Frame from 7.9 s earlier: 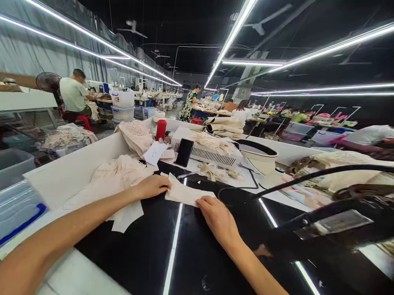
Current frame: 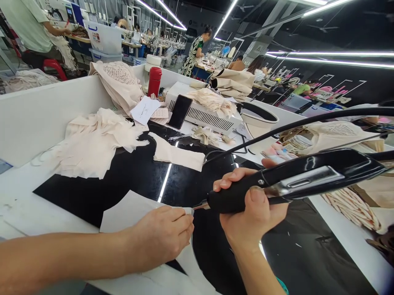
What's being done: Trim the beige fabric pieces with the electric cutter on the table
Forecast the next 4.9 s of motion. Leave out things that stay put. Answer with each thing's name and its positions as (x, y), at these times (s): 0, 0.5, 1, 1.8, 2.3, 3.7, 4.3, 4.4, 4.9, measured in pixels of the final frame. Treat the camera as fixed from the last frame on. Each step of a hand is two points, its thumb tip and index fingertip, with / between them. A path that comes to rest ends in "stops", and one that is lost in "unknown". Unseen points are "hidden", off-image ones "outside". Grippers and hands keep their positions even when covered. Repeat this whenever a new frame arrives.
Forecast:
black electric cutter: (294, 180) (296, 179) (298, 178) (297, 181) (288, 182) (358, 241) (348, 235) (347, 235) (364, 237)
curved beige fabric piece with pale panel: (154, 223) (152, 223) (152, 223) (151, 224) (148, 224) (145, 211) stops
left hand: (191, 233)/(190, 226) (191, 230)/(190, 225) (191, 230)/(189, 222) (186, 229)/(189, 223) (185, 227)/(188, 221) (199, 266)/(199, 247) (196, 262)/(194, 240) (195, 260)/(194, 240) (193, 258)/(194, 238)
right hand: (247, 177)/(262, 163) (246, 179)/(259, 162) (248, 178)/(262, 162) (244, 179)/(260, 164) (239, 179)/(256, 164) (290, 241)/(303, 210) (286, 239)/(298, 206) (286, 240)/(301, 207) (302, 245)/(311, 209)

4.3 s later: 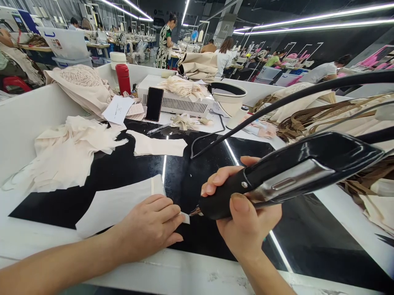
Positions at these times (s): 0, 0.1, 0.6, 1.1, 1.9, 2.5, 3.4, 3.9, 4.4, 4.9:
black electric cutter: (288, 175) (288, 175) (298, 173) (299, 175) (300, 185) (311, 191) (294, 194) (292, 194) (297, 196) (298, 196)
left hand: (188, 237)/(184, 219) (186, 235)/(184, 218) (185, 234)/(183, 217) (183, 235)/(184, 217) (184, 234)/(182, 218) (177, 230)/(181, 221) (176, 223)/(174, 219) (173, 208)/(171, 218) (172, 210)/(176, 216) (174, 212)/(177, 216)
right hand: (230, 189)/(243, 161) (231, 190)/(245, 161) (239, 189)/(251, 160) (235, 188)/(249, 162) (233, 198)/(246, 169) (240, 198)/(256, 170) (240, 198)/(258, 169) (241, 200)/(256, 170) stops

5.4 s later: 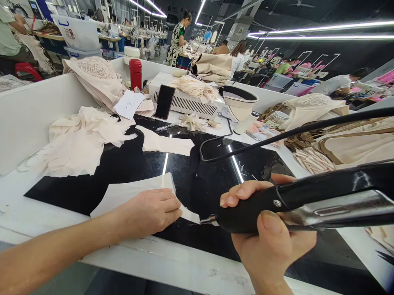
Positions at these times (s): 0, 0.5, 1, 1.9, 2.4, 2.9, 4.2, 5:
black electric cutter: (317, 202) (297, 179) (291, 177) (308, 190) (305, 187) (304, 198) (304, 176) (299, 184)
curved beige fabric piece with pale panel: (144, 196) (144, 195) (144, 195) (143, 196) (143, 196) (143, 196) (168, 202) (151, 208)
left hand: (175, 210)/(177, 217) (176, 210)/(176, 216) (176, 211)/(175, 217) (175, 211)/(173, 218) (174, 211)/(172, 218) (173, 211)/(173, 218) (167, 201)/(165, 209) (170, 219)/(190, 209)
right hand: (257, 203)/(274, 177) (238, 182)/(256, 163) (234, 180)/(251, 162) (249, 190)/(266, 170) (244, 188)/(260, 168) (242, 202)/(257, 174) (255, 173)/(268, 164) (249, 181)/(262, 177)

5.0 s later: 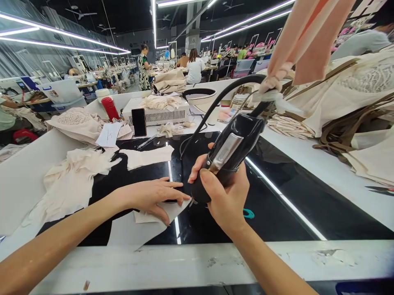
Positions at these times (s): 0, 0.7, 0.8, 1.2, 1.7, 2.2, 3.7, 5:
black electric cutter: (227, 156) (205, 159) (205, 158) (207, 157) (197, 160) (204, 156) (195, 170) (214, 172)
curved beige fabric piece with pale panel: (148, 221) (144, 223) (144, 223) (144, 223) (144, 224) (144, 225) (143, 226) (162, 220)
left hand: (169, 226)/(184, 210) (165, 229)/(173, 209) (165, 230)/(174, 209) (166, 230)/(175, 210) (169, 229)/(182, 206) (167, 228)/(175, 214) (165, 231)/(180, 208) (158, 199)/(167, 200)
right hand: (195, 166)/(206, 159) (177, 169)/(190, 163) (177, 170)/(190, 165) (180, 170)/(190, 160) (169, 176)/(182, 158) (174, 173)/(188, 153) (164, 184)/(178, 165) (180, 188)/(192, 168)

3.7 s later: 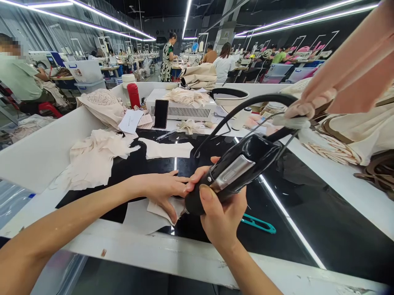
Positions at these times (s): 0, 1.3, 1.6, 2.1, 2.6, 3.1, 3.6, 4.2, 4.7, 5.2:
black electric cutter: (234, 173) (266, 180) (269, 186) (252, 192) (249, 193) (238, 162) (218, 141) (222, 142) (225, 146) (235, 147)
curved beige fabric piece with pale panel: (154, 214) (172, 212) (170, 213) (171, 215) (170, 216) (169, 217) (168, 217) stops
left hand: (175, 223)/(193, 206) (171, 193)/(180, 195) (170, 195)/(177, 196) (171, 197)/(178, 196) (168, 198)/(176, 198) (166, 199)/(176, 198) (167, 199)/(175, 200) (165, 201)/(175, 201) (164, 201)/(170, 205) (164, 201)/(170, 203)
right hand: (196, 180)/(212, 164) (218, 188)/(231, 170) (227, 193)/(238, 172) (225, 191)/(238, 169) (229, 194)/(245, 170) (211, 163)/(227, 148) (186, 149)/(202, 140) (190, 150)/(205, 141) (191, 154)/(206, 144) (196, 155)/(212, 145)

